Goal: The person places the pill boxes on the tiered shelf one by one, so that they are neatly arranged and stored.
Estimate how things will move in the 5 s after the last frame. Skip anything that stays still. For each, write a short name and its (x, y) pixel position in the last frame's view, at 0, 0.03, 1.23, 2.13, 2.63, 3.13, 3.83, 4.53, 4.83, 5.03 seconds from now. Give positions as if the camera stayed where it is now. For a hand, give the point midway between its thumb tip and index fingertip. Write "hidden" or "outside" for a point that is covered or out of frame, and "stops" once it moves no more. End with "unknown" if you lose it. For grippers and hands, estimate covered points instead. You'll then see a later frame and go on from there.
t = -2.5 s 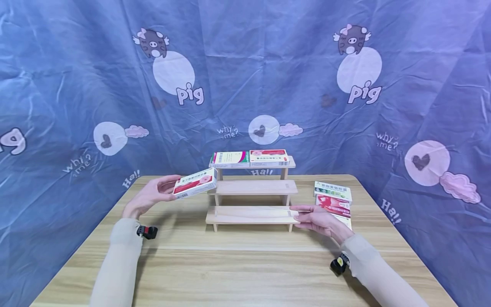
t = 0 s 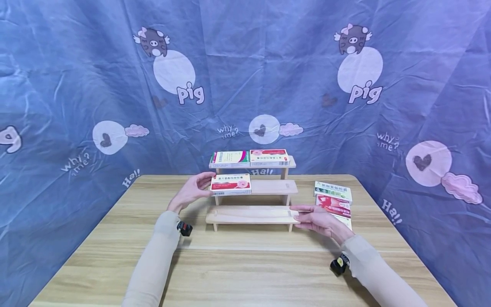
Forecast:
white pill box with dark red arcs: (344, 222) (344, 222) (344, 222) (344, 222) (344, 222) (344, 222) (344, 222) (344, 222) (329, 222) (328, 222)
left hand: (217, 185) (217, 185) (218, 185) (215, 179) (207, 177) (206, 186) (211, 211) stops
right hand: (299, 215) (299, 215) (299, 215) (299, 216) (300, 216) (309, 213) (327, 211) (347, 219) stops

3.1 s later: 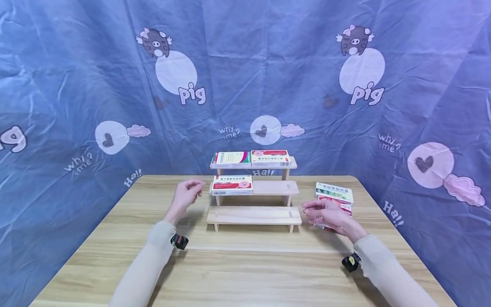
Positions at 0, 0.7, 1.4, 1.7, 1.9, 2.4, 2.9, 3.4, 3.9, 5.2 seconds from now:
left hand: (208, 186) (212, 212) stops
right hand: (310, 214) (329, 212) (348, 220) (350, 223) (349, 223) (348, 225) (345, 231) stops

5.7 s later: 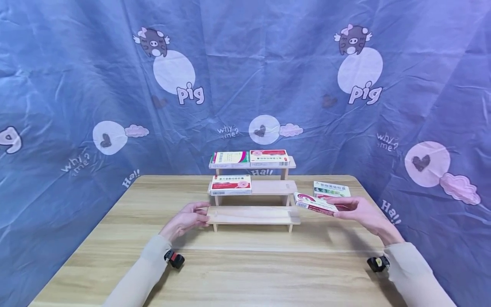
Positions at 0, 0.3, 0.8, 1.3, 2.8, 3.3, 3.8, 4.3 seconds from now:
white pill box with dark red arcs: (316, 204) (304, 203) (286, 197) (282, 193) (274, 186) stops
right hand: (335, 209) (326, 207) (306, 202) (301, 199) (291, 190) stops

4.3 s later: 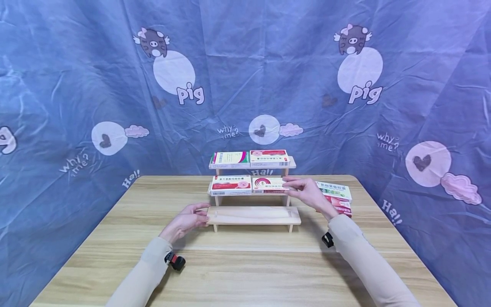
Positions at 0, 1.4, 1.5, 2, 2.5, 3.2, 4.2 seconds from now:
right hand: (289, 190) (297, 182) (298, 182) (309, 186) (325, 192) (336, 202) (345, 207)

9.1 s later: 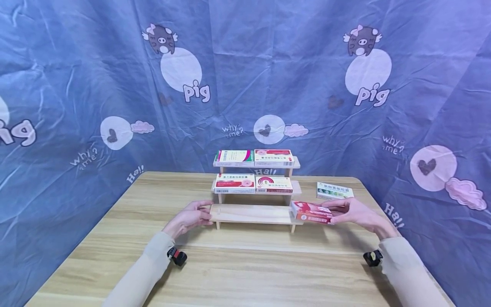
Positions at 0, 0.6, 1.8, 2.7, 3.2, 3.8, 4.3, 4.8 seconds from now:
red pill box: hidden (300, 214) (277, 216) (261, 215) (254, 214) (250, 214) (243, 214) (238, 214)

